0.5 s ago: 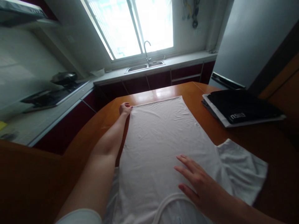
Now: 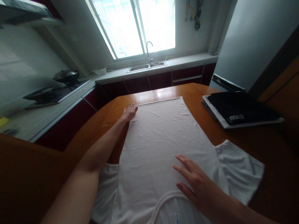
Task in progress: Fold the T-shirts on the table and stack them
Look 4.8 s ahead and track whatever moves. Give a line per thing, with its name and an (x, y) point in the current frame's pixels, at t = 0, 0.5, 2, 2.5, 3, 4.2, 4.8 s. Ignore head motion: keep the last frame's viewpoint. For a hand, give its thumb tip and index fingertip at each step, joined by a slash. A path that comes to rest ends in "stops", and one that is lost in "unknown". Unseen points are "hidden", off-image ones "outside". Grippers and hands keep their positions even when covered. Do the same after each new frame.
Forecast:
white T-shirt: (164, 146) (164, 146) (164, 146) (164, 146) (164, 146) (172, 148) (172, 156)
left hand: (137, 108)/(134, 104) (137, 116)/(134, 111) (198, 113)/(195, 105) (163, 114)/(160, 106) (96, 177)/(93, 173) (101, 185)/(93, 189) (98, 188)/(93, 189)
right hand: (181, 182)/(172, 169) (181, 184)/(172, 170) (177, 190)/(172, 164) (177, 189)/(171, 165) outside/(153, 213) outside (123, 217)/(121, 205)

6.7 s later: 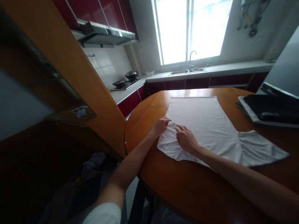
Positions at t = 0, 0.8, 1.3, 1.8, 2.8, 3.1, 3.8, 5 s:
white T-shirt: (199, 124) (199, 124) (198, 124) (196, 124) (196, 124) (198, 124) (194, 126) (191, 124)
left hand: (169, 122)/(173, 122) (172, 123)/(174, 122) (161, 120)/(163, 120) (163, 144)/(169, 126) (163, 118)/(165, 117) (160, 120)/(164, 122) (177, 124)/(181, 121) (180, 124)/(179, 118)
right hand: (178, 134)/(174, 129) (171, 138)/(173, 133) (175, 134)/(175, 125) (169, 131)/(169, 123) (169, 131)/(169, 123) (169, 131)/(169, 123) (195, 97)/(192, 92) (269, 147)/(271, 143)

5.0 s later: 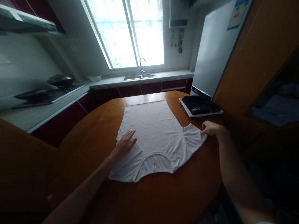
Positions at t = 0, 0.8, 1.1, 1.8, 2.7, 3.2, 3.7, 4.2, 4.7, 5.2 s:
left hand: (137, 138)/(136, 131) (146, 137)/(148, 132) (163, 145)/(167, 138) (165, 137)/(167, 138) (179, 132)/(184, 131) (181, 134)/(181, 126) (192, 146)/(188, 132) (195, 152)/(191, 141) (190, 165)/(192, 156) (191, 167)/(195, 154)
right hand: (201, 134)/(202, 131) (178, 127)/(178, 127) (174, 123)/(174, 124) (170, 124)/(171, 125) (176, 119)/(174, 120) stops

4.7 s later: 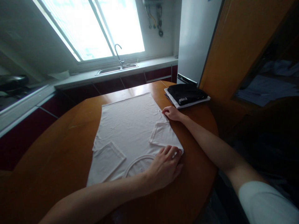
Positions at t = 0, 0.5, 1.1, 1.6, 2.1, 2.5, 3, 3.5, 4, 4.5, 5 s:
left hand: (181, 165)/(183, 154) (183, 168)/(186, 152) (183, 168)/(185, 155) (185, 171)/(188, 158) (186, 171)/(186, 150) (187, 173)/(185, 150) (188, 173)/(186, 151) (185, 169)/(186, 156) (147, 146)/(151, 144) (151, 144)/(152, 144) (151, 146)/(153, 148)
right hand: (165, 112)/(162, 114) (164, 113)/(162, 114) (164, 114)/(162, 115) (164, 113)/(162, 115) (164, 113)/(162, 114) (154, 122)/(157, 123) (156, 123)/(155, 120) (159, 115)/(158, 116) (159, 116)/(158, 118) (176, 147)/(177, 148) (185, 148)/(186, 153)

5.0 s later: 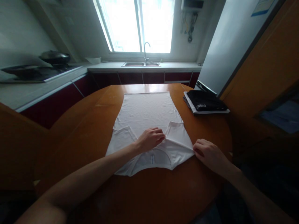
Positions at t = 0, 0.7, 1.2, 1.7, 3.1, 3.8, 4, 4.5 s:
left hand: (165, 139)/(165, 142) (133, 125)/(136, 126) (135, 134)/(133, 125) (135, 134)/(133, 125) (115, 132)/(118, 125) (113, 177)/(117, 167) stops
right hand: (196, 151)/(196, 155) (170, 133)/(169, 124) (167, 133)/(169, 123) (175, 124)/(174, 117) (180, 120)/(178, 117) (192, 148)/(187, 140) (193, 149)/(188, 142) (188, 153)/(184, 146)

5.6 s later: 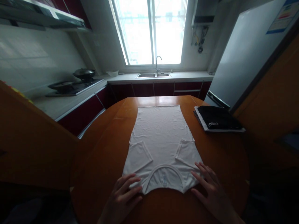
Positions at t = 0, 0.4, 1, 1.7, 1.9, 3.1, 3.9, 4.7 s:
white T-shirt: (162, 139) (162, 140) (162, 139) (162, 139) (162, 139) (161, 130) (161, 126) (161, 125)
left hand: (139, 195)/(142, 190) (140, 193)/(141, 191) (123, 186)/(131, 184) (122, 188)/(129, 187) (123, 185)/(130, 184) (130, 139)/(130, 138) (138, 126)/(136, 126) (150, 132)/(151, 126)
right hand: (194, 189)/(190, 173) (195, 186)/(191, 177) (200, 182)/(195, 181) (204, 180)/(199, 179) (204, 178)/(200, 179) (193, 134)/(193, 135) (186, 123)/(186, 124) (173, 128)/(174, 122)

